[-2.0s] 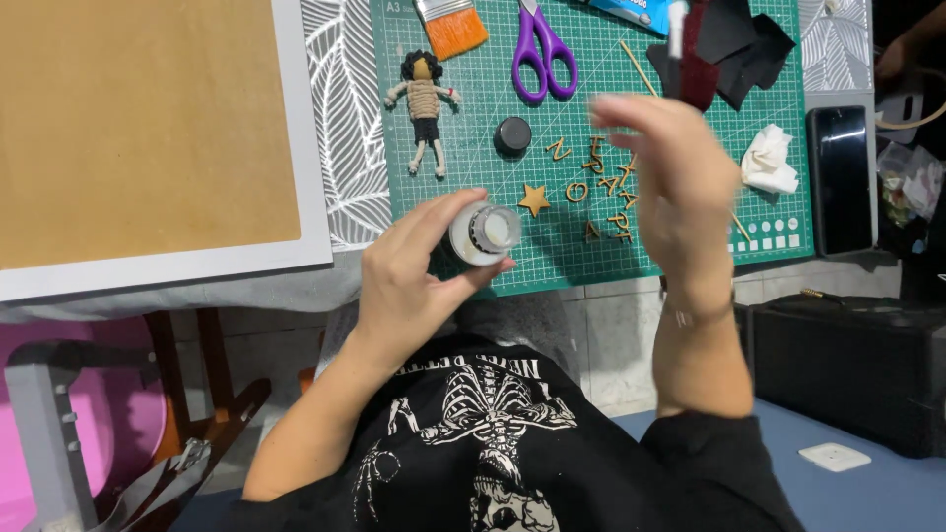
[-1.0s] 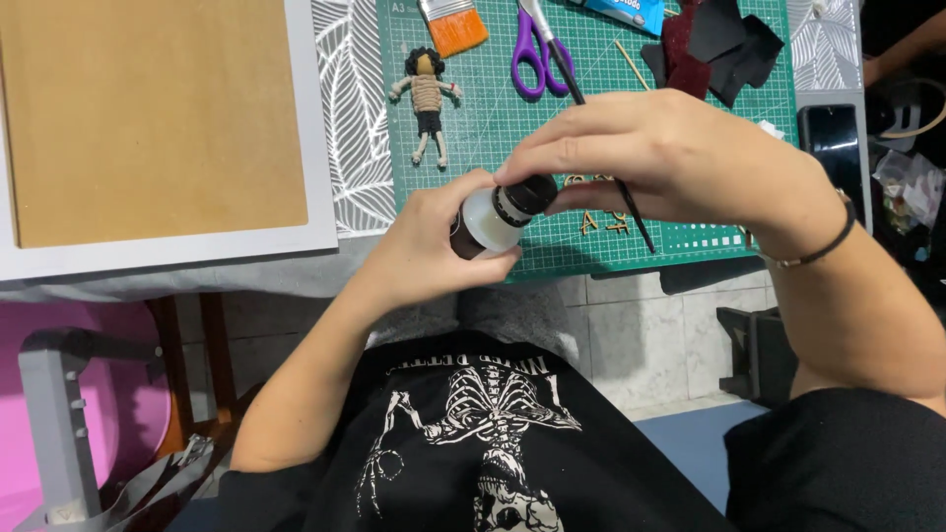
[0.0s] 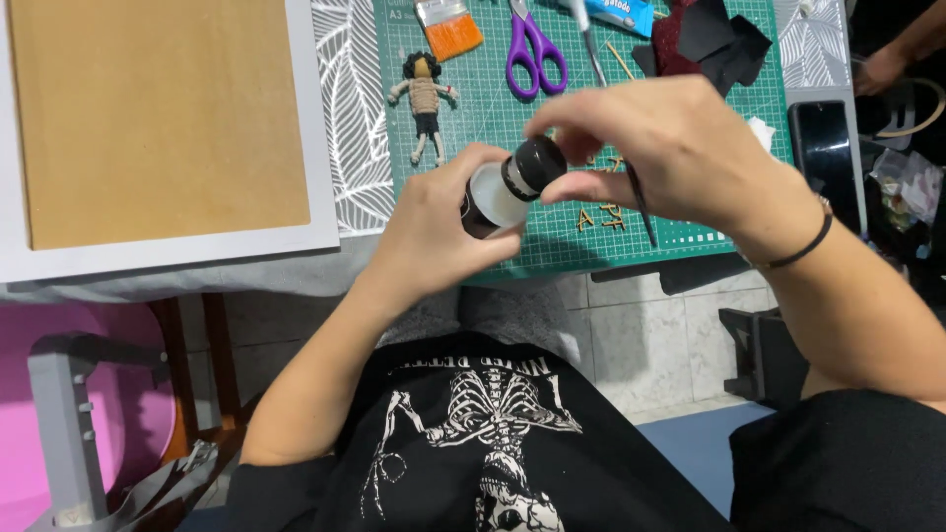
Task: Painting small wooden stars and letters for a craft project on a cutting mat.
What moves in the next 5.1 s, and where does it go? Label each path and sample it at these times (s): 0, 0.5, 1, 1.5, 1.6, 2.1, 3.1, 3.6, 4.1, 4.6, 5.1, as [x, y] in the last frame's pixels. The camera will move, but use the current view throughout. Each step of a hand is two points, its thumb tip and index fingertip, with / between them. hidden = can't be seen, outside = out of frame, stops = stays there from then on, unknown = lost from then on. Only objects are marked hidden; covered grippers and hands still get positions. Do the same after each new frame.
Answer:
translucent varnish bottle with black and blue label: [495, 197] [497, 232] [508, 204] [518, 175] [511, 171] [527, 205] [517, 242] [548, 235] [613, 161] [587, 171] [631, 166]
black bottle cap: [540, 160] [547, 217] [552, 180] [562, 150] [554, 145] [566, 185] hidden hidden [647, 78] [632, 86] [644, 82]
thin black paintbrush: [618, 121] [571, 137] [590, 132] [611, 115] [604, 113] [597, 125] [616, 161] [644, 171] [627, 160] [607, 148] [602, 161]
left hand: [518, 236]/[515, 173] [516, 272]/[532, 234] [525, 237]/[521, 177] [542, 184]/[516, 140] [531, 188]/[513, 142] [537, 228]/[529, 173] [438, 153]/[471, 98] [418, 156]/[469, 108] [405, 156]/[472, 118] [379, 156]/[457, 111] [391, 154]/[462, 114]
right hand: [548, 209]/[536, 135] [546, 242]/[513, 191] [546, 226]/[532, 160] [548, 188]/[554, 130] [546, 189]/[546, 124] [553, 204]/[602, 166] [546, 238]/[571, 153] [583, 204]/[596, 185] [633, 150]/[586, 116] [563, 185]/[618, 113] [580, 205]/[633, 109]

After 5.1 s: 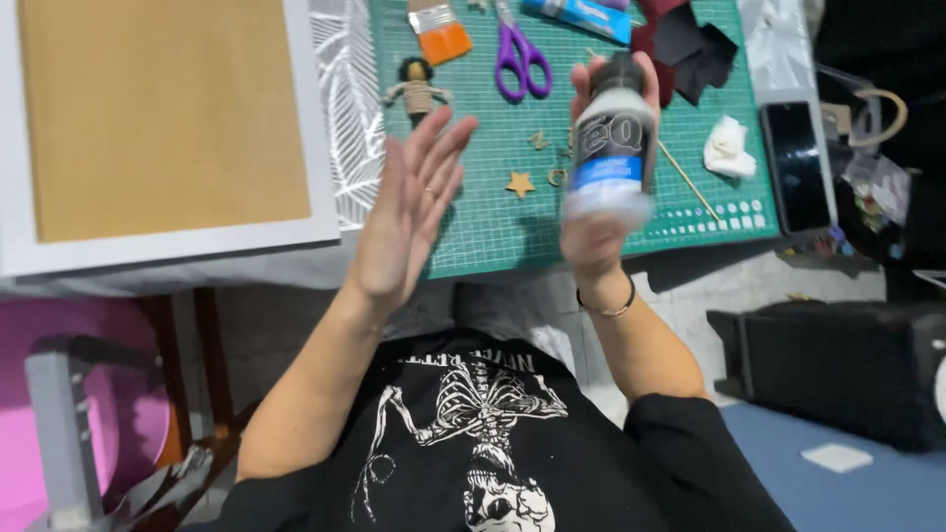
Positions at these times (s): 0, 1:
translucent varnish bottle with black and blue label: [610, 152] [478, 237]
black bottle cap: [618, 74] [491, 194]
thin black paintbrush: [584, 150] [576, 175]
left hand: [391, 144]/[453, 111] [464, 224]/[473, 141]
right hand: [565, 191]/[609, 100] [464, 270]/[501, 186]

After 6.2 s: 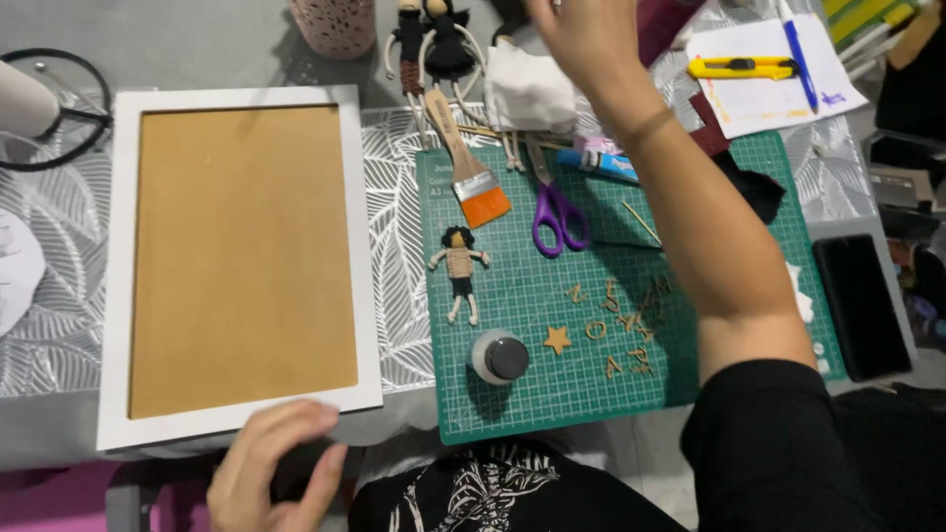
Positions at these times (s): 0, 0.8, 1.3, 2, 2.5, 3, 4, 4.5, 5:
small family photo: hidden [506, 233] [455, 213] [418, 186] [421, 187] [424, 184] [427, 185] [429, 193] [430, 194]
left hand: [337, 440]/[327, 420] [470, 239]/[481, 224] [421, 217]/[423, 200] [389, 182]/[387, 183] [392, 182]/[391, 182] [387, 181]/[387, 169] [391, 181]/[391, 169] [396, 182]/[389, 183] [432, 463]/[428, 458]
right hand: [521, 17]/[535, 18] [538, 222]/[530, 174] [543, 218]/[512, 199] [564, 231]/[539, 221] [568, 234]/[541, 222] [579, 235]/[547, 226] [589, 250]/[556, 239] [628, 281]/[600, 263] [620, 432]/[617, 429]

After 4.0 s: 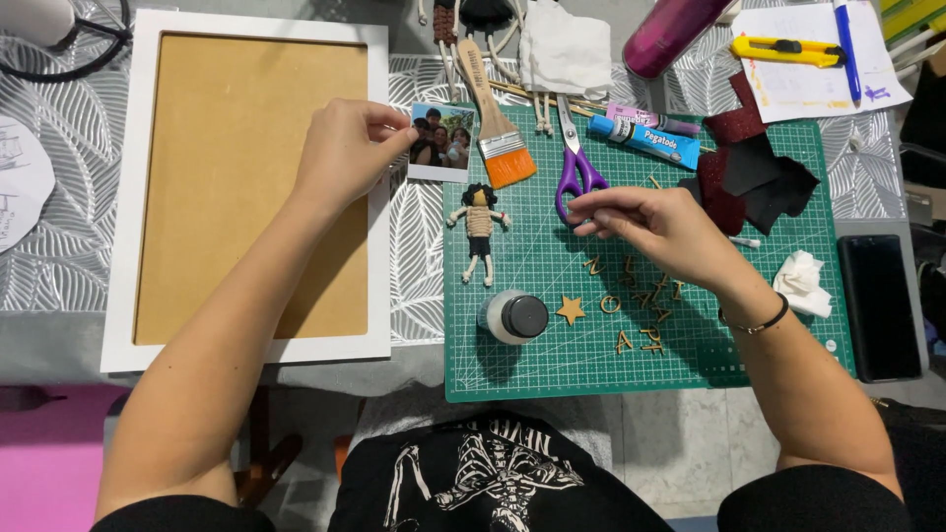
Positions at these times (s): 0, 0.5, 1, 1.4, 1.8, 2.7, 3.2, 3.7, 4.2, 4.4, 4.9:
translucent varnish bottle with black and blue label: [508, 318] [508, 318] [508, 318] [508, 318] [508, 318] [538, 371] [547, 392] [548, 429] [533, 388] [526, 396] [518, 367]
black bottle cap: [525, 316] [525, 316] [525, 316] [525, 316] [525, 316] [567, 386] [587, 396] [593, 431] [575, 409] [571, 409] [558, 381]
thin black paintbrush: [738, 239] [738, 239] [738, 239] [738, 239] [732, 256] [641, 453] [642, 426] [626, 465] [649, 496] [641, 495] [631, 451]
left hand: [405, 131]/[406, 121] [410, 131]/[403, 133] [428, 411]/[424, 406] [447, 451]/[441, 445] [537, 373]/[500, 298] [568, 406]/[546, 346] [579, 412]/[559, 372] [575, 477]/[578, 431] [546, 439]/[559, 376] [542, 451]/[556, 390] [532, 410]/[542, 357]
right hand: [602, 216]/[570, 202] [640, 249]/[613, 229] [615, 401]/[611, 399] [700, 250]/[699, 233] [703, 217]/[714, 219] [543, 415]/[556, 367] [557, 414]/[608, 388] [575, 459]/[603, 415] [576, 430]/[573, 392] [582, 438]/[555, 411] [576, 404]/[536, 376]

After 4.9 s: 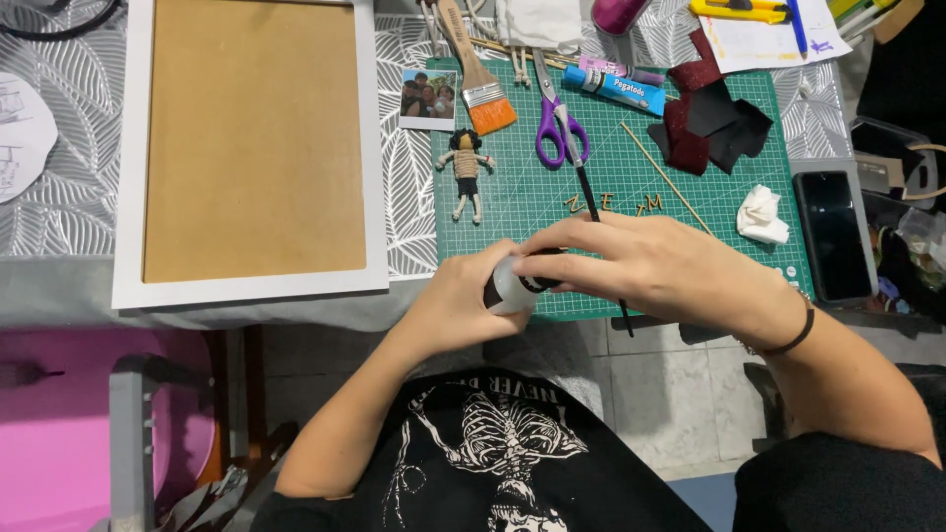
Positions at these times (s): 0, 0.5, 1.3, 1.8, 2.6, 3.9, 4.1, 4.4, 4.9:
translucent varnish bottle with black and blue label: [507, 287] [509, 273] [486, 255] [507, 255] [508, 268] [506, 269] [507, 269] [506, 267] [503, 258]
black bottle cap: [542, 269] [562, 248] [529, 195] stops
thin black paintbrush: [596, 219] [622, 185] [636, 209] [750, 269] [709, 306] [633, 309] [632, 306] [651, 305] [683, 240]
left hand: [522, 316]/[528, 268] [526, 302]/[525, 254] [520, 273]/[500, 232] [532, 275]/[521, 232] [527, 264]/[528, 240] [525, 253]/[525, 239] [526, 252]/[525, 238] [525, 252]/[523, 235] [515, 267]/[519, 233]
right hand: [559, 287]/[522, 257] [570, 270]/[547, 228] [575, 203]/[566, 186] [725, 269]/[698, 262] [637, 298]/[693, 297] [581, 287]/[596, 282] [577, 286]/[591, 282] [585, 283]/[614, 280] [637, 246]/[688, 235]

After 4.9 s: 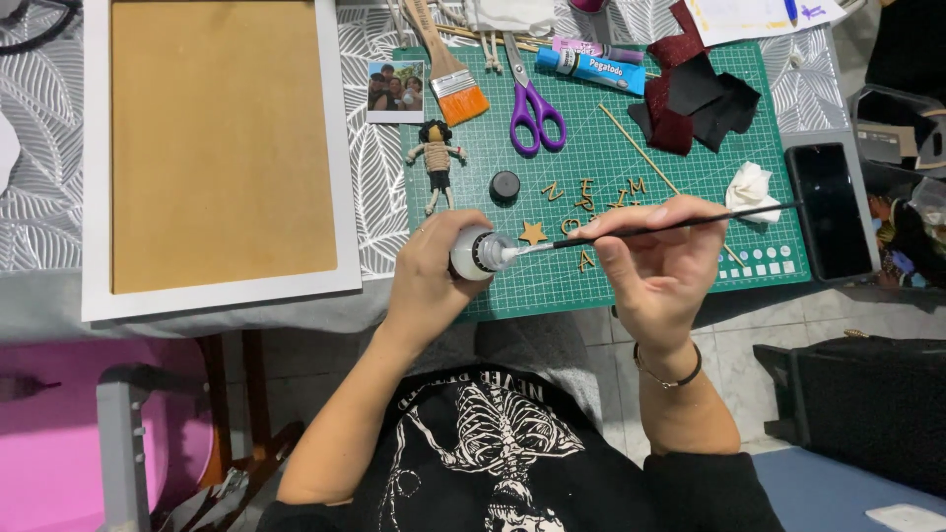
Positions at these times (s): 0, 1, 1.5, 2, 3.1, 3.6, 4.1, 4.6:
translucent varnish bottle with black and blue label: [475, 254] [471, 236] [480, 240] [476, 233] stops
thin black paintbrush: [647, 229] [669, 223] [644, 217] [661, 203] [669, 295] [640, 302] [639, 298] [767, 350]
small wooden star: [532, 232] [532, 232] [532, 232] [532, 232] hidden [578, 284] [574, 288] [565, 287]
left hand: [488, 263]/[487, 228] [504, 257]/[483, 204] [513, 263]/[497, 205] [510, 258]/[490, 195] [545, 248]/[536, 238] [580, 288]/[571, 273] [571, 311]/[564, 270] [560, 301]/[556, 272]
right hand: [601, 238]/[655, 223] [656, 223]/[695, 216] [600, 215]/[655, 206] [645, 205]/[684, 196] [678, 285]/[647, 269] [587, 302]/[603, 285] [586, 307]/[598, 282] [725, 337]/[744, 334]

